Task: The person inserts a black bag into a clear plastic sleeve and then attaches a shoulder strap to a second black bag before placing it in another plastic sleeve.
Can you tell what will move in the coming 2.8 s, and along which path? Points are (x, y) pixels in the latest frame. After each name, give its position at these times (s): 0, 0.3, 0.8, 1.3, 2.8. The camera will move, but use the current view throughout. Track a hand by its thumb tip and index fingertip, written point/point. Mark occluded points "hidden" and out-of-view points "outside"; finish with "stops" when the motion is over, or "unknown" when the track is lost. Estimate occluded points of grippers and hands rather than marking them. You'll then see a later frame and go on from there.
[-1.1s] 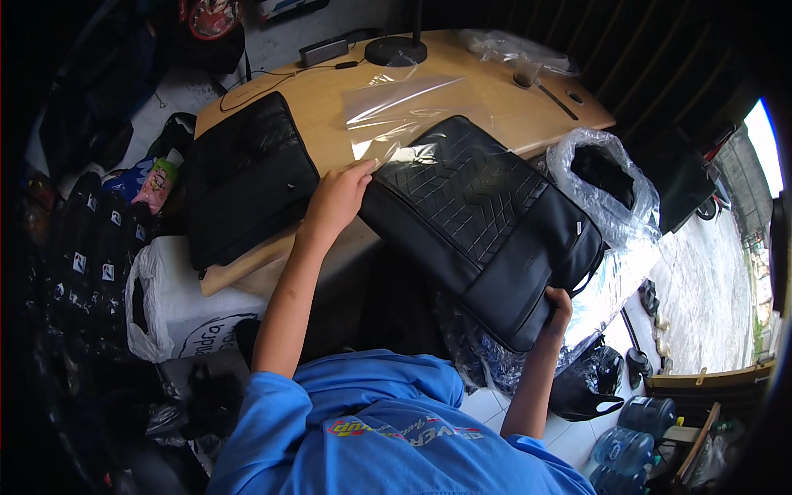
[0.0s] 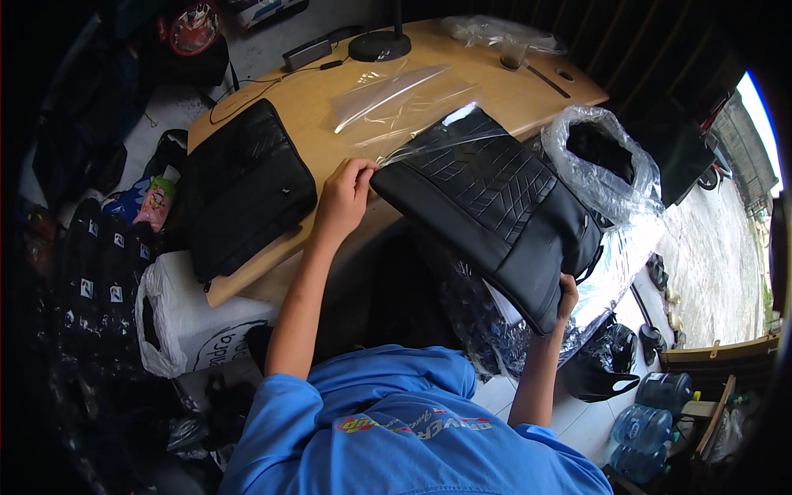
clear plastic sleeve: (411, 114) (419, 100) (430, 93) (425, 97) (423, 114)
left hand: (372, 169)/(373, 162) (380, 146)/(379, 132) (389, 127)/(386, 126) (379, 143)/(377, 137) (403, 177)/(406, 167)

